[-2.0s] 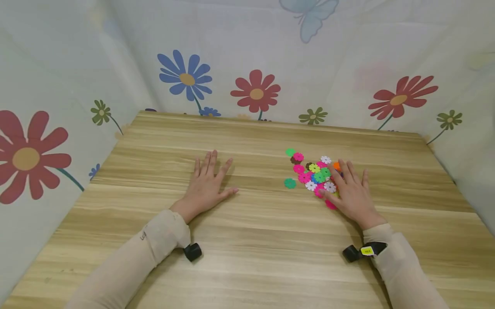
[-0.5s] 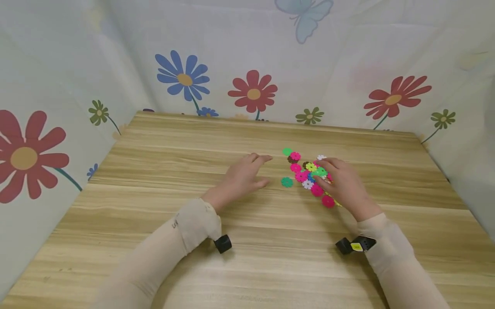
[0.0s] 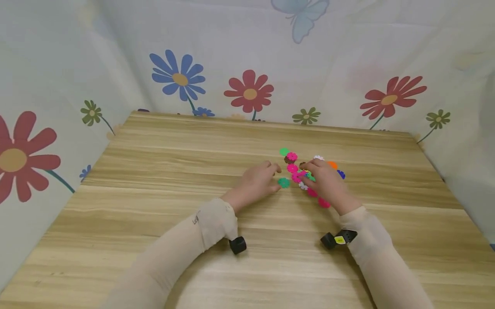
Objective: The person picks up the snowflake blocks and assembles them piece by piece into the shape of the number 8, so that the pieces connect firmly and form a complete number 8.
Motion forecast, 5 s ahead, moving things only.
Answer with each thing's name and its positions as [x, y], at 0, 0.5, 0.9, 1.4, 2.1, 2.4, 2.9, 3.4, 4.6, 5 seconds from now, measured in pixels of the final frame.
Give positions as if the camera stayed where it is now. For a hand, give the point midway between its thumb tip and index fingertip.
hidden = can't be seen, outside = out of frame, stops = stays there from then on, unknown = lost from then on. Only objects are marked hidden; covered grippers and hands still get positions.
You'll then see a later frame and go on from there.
teal snowflake block: [284, 183] [284, 183] [284, 184] [282, 185] [281, 184] [281, 183] [277, 175] stops

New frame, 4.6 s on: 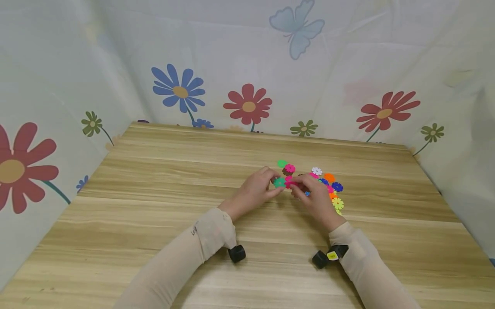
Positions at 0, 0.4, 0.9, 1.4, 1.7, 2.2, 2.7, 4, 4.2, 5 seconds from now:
teal snowflake block: [279, 183] [279, 186] [276, 190] [269, 188] [262, 189] [259, 194] [258, 195] hidden hidden hidden
pink snowflake block: [289, 182] [289, 184] [286, 186] [279, 184] [271, 185] [268, 190] [267, 191] [274, 197] [274, 198] [267, 201]
light green snowflake block: hidden hidden hidden hidden hidden [314, 187] [310, 188] [280, 199] [279, 201] [275, 200]
left hand: [276, 183] [277, 187] [279, 190] [272, 186] [264, 187] [261, 192] [261, 192] [268, 197] [268, 197] [274, 199]
right hand: [284, 184] [283, 186] [281, 187] [291, 179] [300, 183] [305, 187] [305, 186] [276, 195] stops

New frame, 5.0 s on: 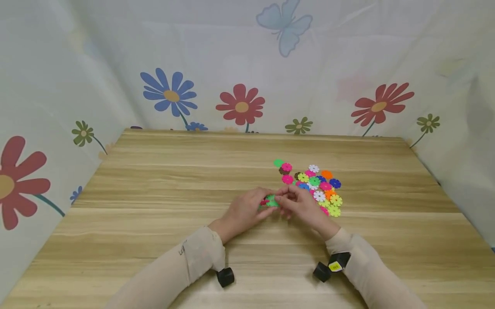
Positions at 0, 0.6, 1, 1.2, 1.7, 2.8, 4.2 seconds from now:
teal snowflake block: hidden hidden hidden hidden [256, 203] [256, 203] [261, 217]
white snowflake block: [319, 196] [319, 196] [318, 194] [319, 194] [319, 193] [286, 195] [280, 196]
right hand: [271, 196] [302, 187] [311, 194] [312, 195] [313, 192] [282, 195] [277, 197]

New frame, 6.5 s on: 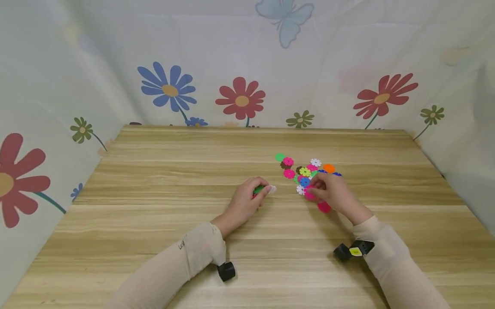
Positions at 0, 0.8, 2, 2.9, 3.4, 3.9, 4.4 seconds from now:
light green snowflake block: [258, 190] [263, 194] [266, 203] [260, 198] stops
white snowflake block: [271, 189] [276, 194] [274, 199] [268, 194] stops
pink snowflake block: [310, 194] [289, 196] [283, 198] [276, 192] stops
left hand: [266, 188] [269, 194] [277, 196] [272, 191] stops
right hand: [304, 189] [284, 193] [279, 192] [299, 183] [319, 187] [329, 195] [332, 193]

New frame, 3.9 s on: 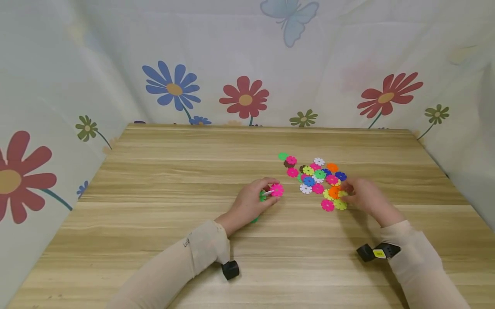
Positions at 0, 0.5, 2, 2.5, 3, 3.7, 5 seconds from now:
teal snowflake block: [254, 221] [255, 221] [255, 222] [255, 224] [264, 228] [268, 235] [259, 228]
pink snowflake block: hidden hidden hidden hidden hidden [265, 224] [256, 219]
light green snowflake block: [263, 196] [263, 196] [262, 196] [263, 198] [263, 204] [264, 214] [256, 210]
pink snowflake block: [277, 190] [277, 190] [277, 190] [277, 193] [278, 191] [270, 194] [259, 187]
yellow snowflake block: [343, 196] [343, 196] [289, 192] [287, 193] [289, 190] [284, 192] [272, 185]
right hand: [333, 194] [335, 192] [286, 194] [283, 197] [284, 193] [283, 193] [311, 189]

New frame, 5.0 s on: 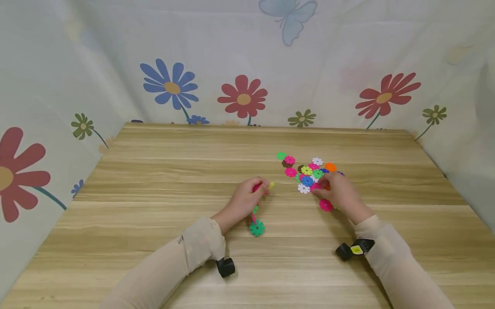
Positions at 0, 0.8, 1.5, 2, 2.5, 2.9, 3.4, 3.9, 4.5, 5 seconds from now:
teal snowflake block: [257, 228] [259, 231] [261, 234] [260, 236] [262, 238] [259, 237] [272, 244] [273, 242] [271, 238] [269, 239]
pink snowflake block: [254, 219] [255, 221] [257, 225] [257, 226] [259, 228] [257, 226] [266, 234] [266, 232] stops
light green snowflake block: [254, 209] [256, 212] [258, 215] hidden hidden hidden [260, 224] [260, 223] stops
pink snowflake block: [257, 186] [258, 189] [261, 193] [264, 195] [264, 195] [264, 195] [268, 200] [264, 198] stops
yellow snowflake block: [271, 185] [272, 187] [276, 189] [279, 192] [278, 194] [276, 196] [274, 198] [269, 195] stops
pink snowflake block: [316, 188] [314, 184] [295, 186] [288, 191] [285, 193] [283, 192] [282, 194] [278, 191] stops
left hand: [265, 184] [267, 187] [270, 192] [271, 194] [272, 195] [275, 187] [279, 192] [274, 191] stops
right hand: [309, 188] [311, 184] [289, 183] [281, 187] [278, 190] [279, 187] [280, 187] [297, 184] [315, 188] [322, 190]

